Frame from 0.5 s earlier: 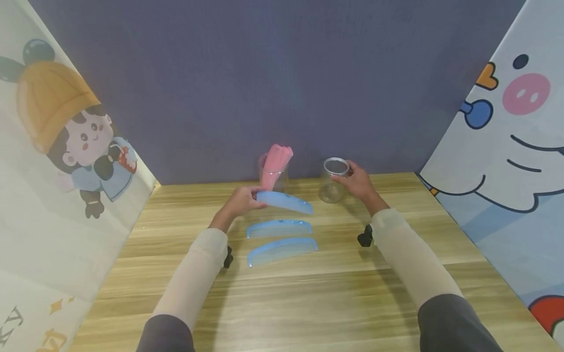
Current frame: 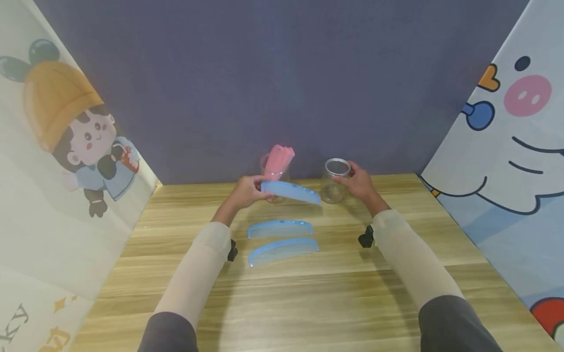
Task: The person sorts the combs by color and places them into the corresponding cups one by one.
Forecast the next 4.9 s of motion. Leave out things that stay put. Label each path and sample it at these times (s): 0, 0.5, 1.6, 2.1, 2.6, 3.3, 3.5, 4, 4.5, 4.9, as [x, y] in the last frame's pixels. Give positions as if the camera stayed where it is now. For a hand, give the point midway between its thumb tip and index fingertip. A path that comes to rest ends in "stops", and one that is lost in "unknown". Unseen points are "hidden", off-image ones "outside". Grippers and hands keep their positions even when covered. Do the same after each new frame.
light blue plastic comb: [292, 191] [299, 176] [320, 163] [338, 176] stops
left hand: [273, 188] [276, 174] [299, 156] [309, 154] [297, 170] [277, 192] [274, 201] [268, 220] [264, 233] [263, 234]

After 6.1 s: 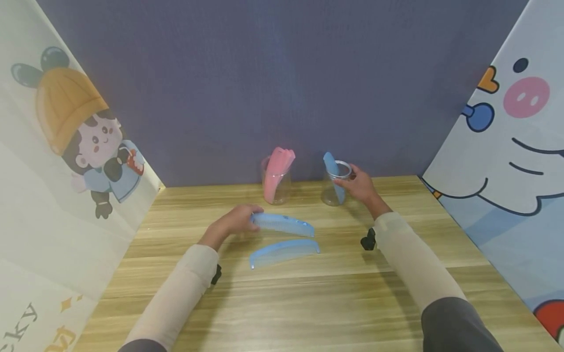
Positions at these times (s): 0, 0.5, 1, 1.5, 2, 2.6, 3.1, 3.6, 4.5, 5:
light blue plastic comb: [283, 223] [285, 217] [291, 211] [296, 194] [301, 174] [311, 161] [321, 159] [327, 157] [337, 173] [337, 173]
left hand: [263, 221] [267, 212] [274, 205] [279, 190] [281, 172] [296, 157] [310, 149] [318, 137] [313, 166] [298, 190]

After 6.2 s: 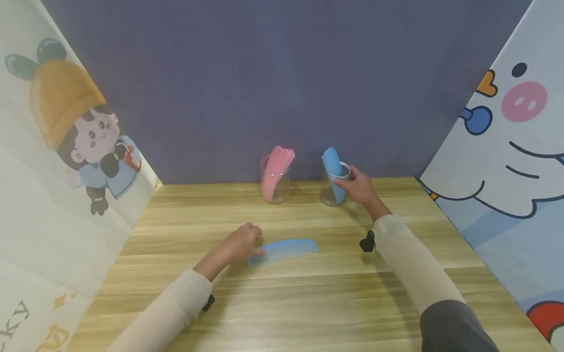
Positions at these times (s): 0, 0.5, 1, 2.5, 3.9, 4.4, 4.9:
light blue plastic comb: [283, 248] [285, 247] [286, 244] [287, 230] [305, 174] [317, 159] [322, 158]
left hand: [265, 247] [262, 256] [260, 251] [269, 225] [289, 170] [303, 152] [313, 149]

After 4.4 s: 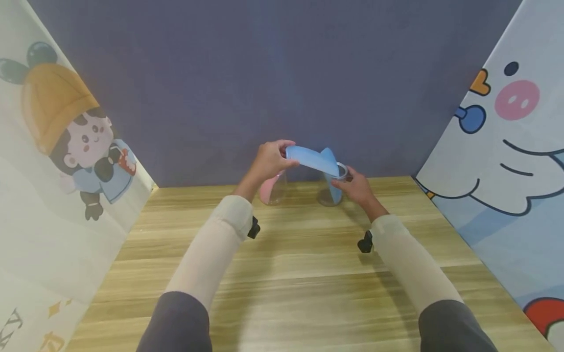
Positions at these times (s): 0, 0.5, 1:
light blue plastic comb: [313, 159] [318, 159] [326, 158]
left hand: [299, 153] [309, 150] [316, 140]

